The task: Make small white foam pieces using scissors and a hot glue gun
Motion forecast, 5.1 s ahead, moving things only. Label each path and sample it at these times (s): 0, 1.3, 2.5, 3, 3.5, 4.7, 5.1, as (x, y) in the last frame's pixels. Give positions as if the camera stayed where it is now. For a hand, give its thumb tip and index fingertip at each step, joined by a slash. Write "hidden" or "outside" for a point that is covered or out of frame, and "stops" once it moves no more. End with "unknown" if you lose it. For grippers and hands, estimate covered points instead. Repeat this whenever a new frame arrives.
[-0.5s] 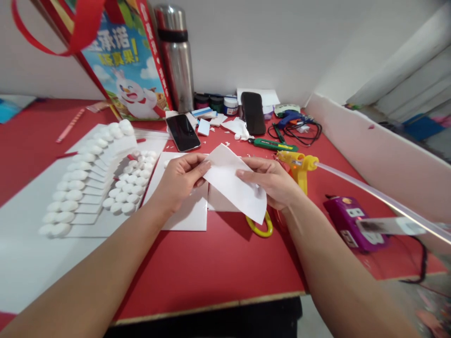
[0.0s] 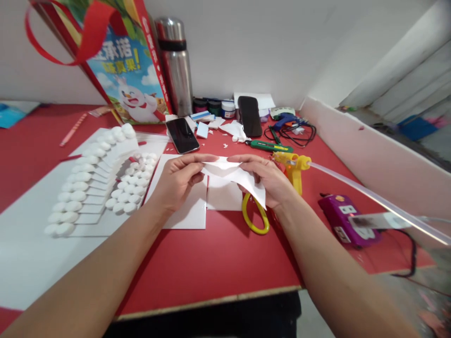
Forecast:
white paper piece: (235, 176) (233, 184) (242, 235) (234, 203) (245, 206) (220, 178) (219, 185)
left hand: (206, 164)/(214, 157) (219, 173)/(223, 170) (205, 195)/(202, 211) (218, 183)/(212, 196) (221, 181)/(217, 181) (215, 171)/(219, 177) (218, 181)/(213, 195)
right hand: (239, 167)/(232, 161) (231, 174)/(237, 170) (202, 153)/(190, 151) (214, 163)/(214, 184) (206, 182)/(213, 197) (223, 176)/(228, 185) (221, 186)/(226, 193)

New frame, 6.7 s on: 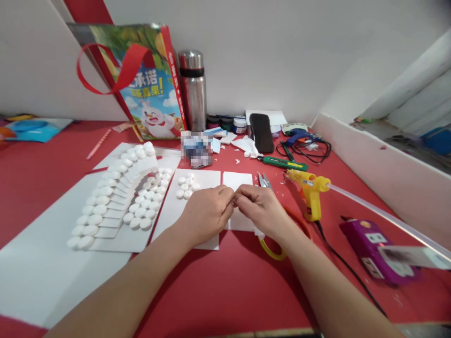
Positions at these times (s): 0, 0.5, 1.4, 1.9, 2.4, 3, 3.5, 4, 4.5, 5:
white paper piece: (236, 206) (233, 201) (239, 200) (237, 197) (247, 215) (258, 217) (232, 195) (249, 217) (243, 211) (242, 220)
left hand: (229, 200)/(227, 208) (228, 191)/(228, 195) (236, 191)/(244, 193) (233, 193)/(243, 195) (227, 188)/(236, 190) (230, 190)/(234, 194) (230, 191)/(234, 194) (228, 190)/(232, 196) (228, 192)/(232, 200) (230, 194)/(233, 187)
right hand: (237, 197)/(246, 208) (232, 189)/(236, 205) (237, 188)/(239, 203) (236, 192)/(236, 205) (240, 180)/(236, 192) (232, 191)/(239, 192) (233, 190)/(237, 193) (229, 187)/(236, 192) (229, 190)/(237, 194) (232, 191)/(232, 197)

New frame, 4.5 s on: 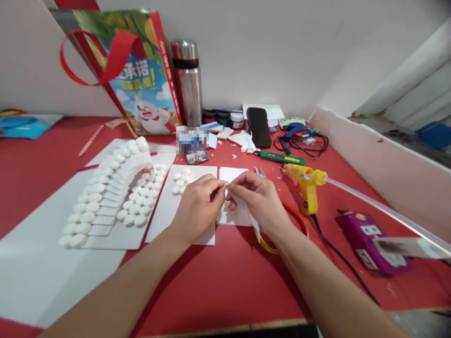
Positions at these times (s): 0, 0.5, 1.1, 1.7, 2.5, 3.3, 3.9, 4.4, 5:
white paper piece: (240, 207) (238, 216) (239, 208) (243, 203) (242, 208) (241, 212) (233, 192) (251, 209) (245, 204)
left hand: (224, 188)/(228, 195) (227, 189)/(230, 183) (229, 186)/(237, 186) (226, 182)/(232, 182) (224, 184)/(229, 183) (227, 188)/(235, 180) (228, 184)/(236, 186) (224, 182)/(231, 185) (226, 185)/(234, 187)
right hand: (225, 186)/(233, 190) (228, 186)/(228, 193) (227, 183)/(231, 188) (238, 169)/(233, 182) (223, 183)/(233, 189) (228, 181)/(232, 188) (228, 184)/(230, 189) (241, 166)/(238, 184) (226, 189)/(233, 185)

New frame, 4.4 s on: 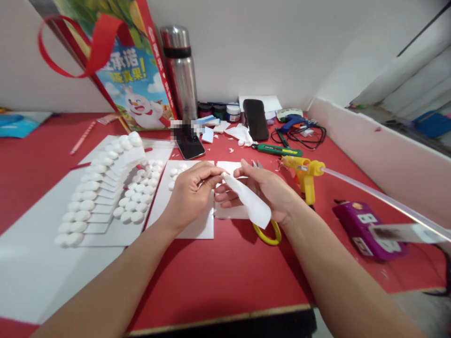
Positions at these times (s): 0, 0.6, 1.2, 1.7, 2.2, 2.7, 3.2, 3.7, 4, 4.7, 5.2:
white paper piece: (249, 200) (243, 196) (238, 200) (242, 199) (240, 200) (249, 197) (230, 177) (230, 181) (231, 179) (241, 184) (238, 186)
left hand: (221, 174)/(228, 177) (223, 177)/(231, 179) (222, 180)/(233, 168) (226, 177)/(240, 174) (226, 176)/(235, 176) (227, 178)/(238, 179) (222, 173)/(229, 171) (225, 180)/(236, 166) (227, 178)/(235, 174) (222, 174)/(229, 178) (225, 175)/(228, 183)
right hand: (238, 157)/(235, 176) (222, 181)/(230, 178) (223, 174)/(227, 178) (226, 176)/(226, 179) (247, 149)/(236, 172) (232, 162)/(230, 181) (226, 173)/(233, 178) (225, 171)/(232, 180) (223, 175)/(232, 180) (236, 158)/(232, 173) (226, 178)/(234, 176)

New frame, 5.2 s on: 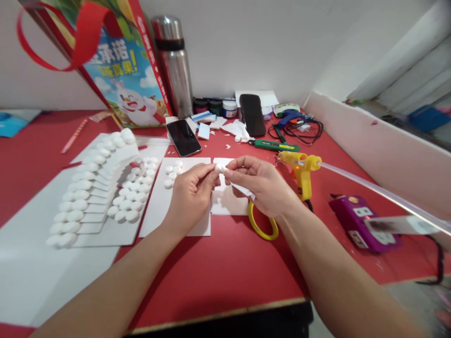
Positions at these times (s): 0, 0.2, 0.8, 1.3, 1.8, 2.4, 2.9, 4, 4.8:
white paper piece: (234, 182) (226, 179) (229, 176) (234, 186) (235, 181) (225, 175) (226, 173) (237, 180) (226, 171)
left hand: (221, 171)/(224, 180) (222, 171)/(224, 181) (224, 174)/(231, 166) (223, 171)/(235, 168) (221, 171)/(229, 172) (223, 172)/(229, 171) (224, 173)/(231, 170) (221, 171)/(227, 172) (221, 171)/(225, 168)
right hand: (221, 174)/(229, 172) (218, 172)/(228, 176) (221, 169)/(230, 174) (222, 170)/(229, 179) (226, 163)/(232, 169) (218, 169)/(228, 177) (222, 172)/(227, 180) (236, 159)/(223, 170) (224, 170)/(224, 176)

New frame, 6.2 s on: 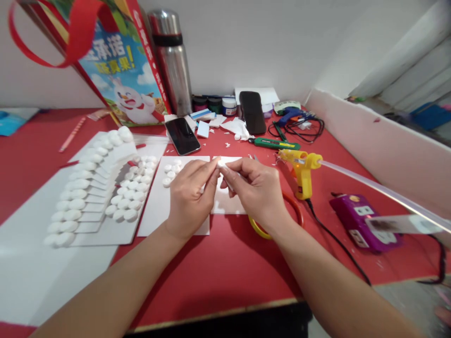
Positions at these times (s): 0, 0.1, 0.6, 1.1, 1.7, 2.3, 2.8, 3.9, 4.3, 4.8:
white paper piece: (223, 166) (224, 166) (222, 170) (231, 175) (230, 176) (225, 168) (221, 166) (221, 168) (225, 170) (229, 171)
left hand: (219, 171)/(228, 161) (220, 173)/(229, 160) (221, 174)/(233, 169) (218, 169)/(225, 169) (220, 171)/(230, 169) (219, 169)/(225, 172) (219, 172)/(226, 164) (220, 171)/(231, 164) (223, 172)/(233, 168) (221, 169)/(229, 168)
right hand: (219, 166)/(222, 177) (222, 166)/(223, 176) (220, 170)/(224, 179) (236, 149)/(220, 170) (226, 165)/(226, 175) (218, 167)/(227, 172) (219, 168)/(223, 177) (216, 168)/(221, 176) (220, 171)/(224, 177) (248, 140)/(235, 161)

